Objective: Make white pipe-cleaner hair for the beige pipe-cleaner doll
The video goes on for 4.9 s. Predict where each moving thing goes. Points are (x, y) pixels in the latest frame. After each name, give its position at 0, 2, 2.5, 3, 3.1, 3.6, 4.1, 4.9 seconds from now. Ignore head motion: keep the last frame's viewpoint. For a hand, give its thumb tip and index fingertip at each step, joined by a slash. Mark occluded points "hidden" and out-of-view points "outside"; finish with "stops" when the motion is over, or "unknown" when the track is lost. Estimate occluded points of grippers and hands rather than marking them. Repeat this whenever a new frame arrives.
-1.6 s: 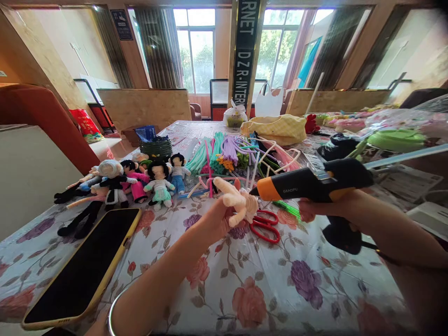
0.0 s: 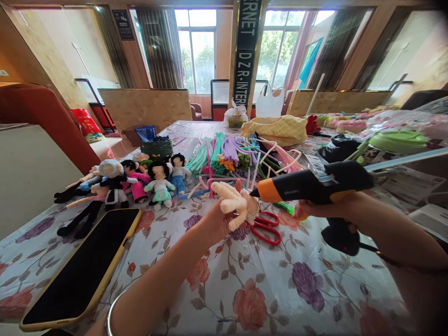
beige pipe-cleaner doll: (239, 204) (243, 209) (248, 212) (255, 216) (257, 217) (259, 217) (256, 211) (240, 195)
black and orange glue gun: (319, 187) (335, 171) (334, 170) (334, 171) (334, 171) (334, 171) (343, 165) (335, 182)
left hand: (248, 197)/(245, 202) (243, 190)/(250, 203) (245, 189)/(258, 181) (252, 204)/(258, 178) (255, 208)/(261, 178) (263, 208)/(257, 175) (264, 206)/(258, 178) (246, 186)/(221, 161)
right hand: (298, 210)/(298, 205) (306, 184)/(300, 185) (304, 185)/(302, 184) (303, 183)/(299, 182) (304, 184)/(299, 184) (302, 185)/(299, 186) (314, 178)/(313, 180) unknown

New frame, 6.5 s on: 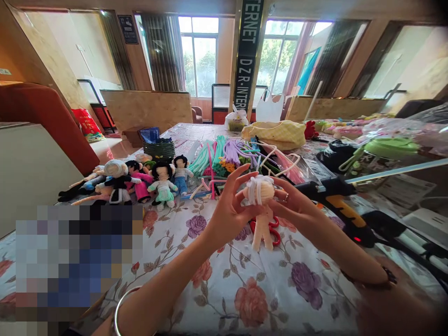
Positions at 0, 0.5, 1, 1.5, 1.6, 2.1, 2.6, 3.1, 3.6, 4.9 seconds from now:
left hand: (269, 209)/(251, 167) (269, 213)/(269, 179) (267, 212)/(263, 177) (271, 217)/(261, 176) (272, 220)/(261, 176) (266, 213)/(261, 176) (264, 209)/(262, 179) (268, 209)/(259, 176) (258, 199)/(252, 173) (257, 201)/(254, 177)
right hand: (268, 200)/(262, 181) (266, 206)/(265, 181) (265, 212)/(268, 181) (266, 215)/(267, 182) (266, 214)/(267, 182) (267, 209)/(266, 180) (265, 211)/(265, 180) (265, 211)/(266, 180) (265, 214)/(264, 183) (261, 223)/(259, 181)

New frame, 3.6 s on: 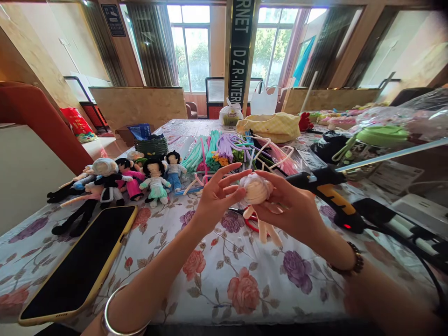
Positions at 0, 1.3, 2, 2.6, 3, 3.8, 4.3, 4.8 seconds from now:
beige pipe-cleaner doll: (258, 200) (257, 202) (259, 201) (250, 202) (248, 204) (250, 203) stops
left hand: (247, 191)/(241, 166) (246, 193)/(244, 170) (248, 199)/(245, 170) (245, 187)/(248, 169) (248, 189)/(253, 174) (249, 191)/(251, 171) (253, 198)/(250, 174) (248, 188)/(246, 189)
right hand: (256, 206)/(253, 176) (251, 215)/(249, 174) (253, 212)/(253, 172) (255, 198)/(256, 170) (253, 200)/(256, 177) (256, 197)/(259, 173) stops

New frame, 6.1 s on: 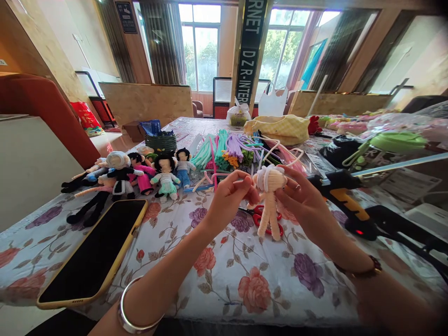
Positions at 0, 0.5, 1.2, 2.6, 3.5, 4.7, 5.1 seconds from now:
beige pipe-cleaner doll: (270, 197) (274, 194) (274, 196) (256, 207) (255, 228) stops
left hand: (257, 177)/(251, 186) (265, 194)/(266, 196) (267, 191)/(266, 195) (234, 174)/(260, 172) (249, 177)/(274, 187) (256, 181)/(273, 194) (259, 181)/(275, 190)
right hand: (276, 188)/(277, 168) (279, 184)/(283, 166) (279, 185)/(278, 172) (263, 205)/(262, 185) (270, 199)/(266, 196) (286, 186)/(285, 192) (259, 188)/(256, 192)

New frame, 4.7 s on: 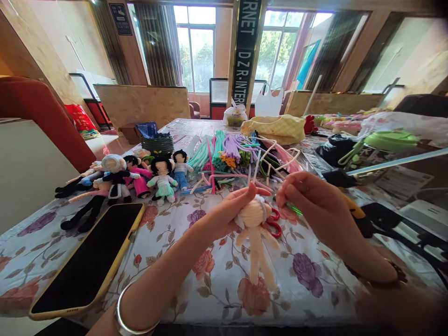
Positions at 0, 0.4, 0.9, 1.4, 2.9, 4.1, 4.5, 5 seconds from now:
beige pipe-cleaner doll: (255, 231) (253, 232) (252, 232) (252, 233) (204, 173) (164, 157) (166, 160) (165, 161)
left hand: (253, 182)/(271, 195) (256, 183)/(272, 191) (252, 183)/(268, 193) (251, 179)/(272, 192) (191, 165)/(185, 167) (143, 161)/(151, 160) (149, 163)/(153, 163) (151, 164)/(152, 164)
right hand: (283, 187)/(282, 193) (256, 189)/(253, 193) (256, 188)/(256, 198) (259, 177)/(262, 186) (273, 162)/(264, 163) (210, 161)/(207, 162) (186, 164)/(186, 159) unknown

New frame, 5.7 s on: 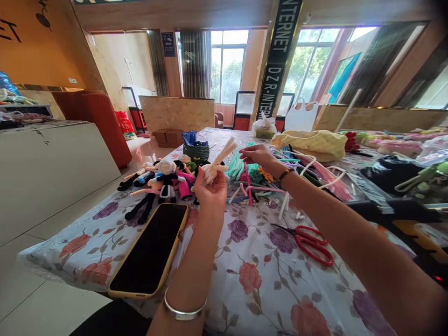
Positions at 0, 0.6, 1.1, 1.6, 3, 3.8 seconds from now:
beige pipe-cleaner doll: (215, 166) (230, 164) (263, 175) (283, 188) (312, 195) (312, 197)
short white pipe cleaner: hidden (306, 194) (338, 214) (365, 221) (387, 228) (335, 211)
left hand: (201, 168)/(204, 170) (217, 162)/(218, 165) (263, 172)/(245, 167) (291, 197)/(271, 172) (325, 206)/(310, 184) (321, 213)/(312, 183)
right hand: (239, 152)/(239, 155) (310, 210)/(293, 176) (319, 206)/(308, 202) (341, 204)/(324, 198) (361, 218)/(365, 211) (335, 211)/(337, 210)

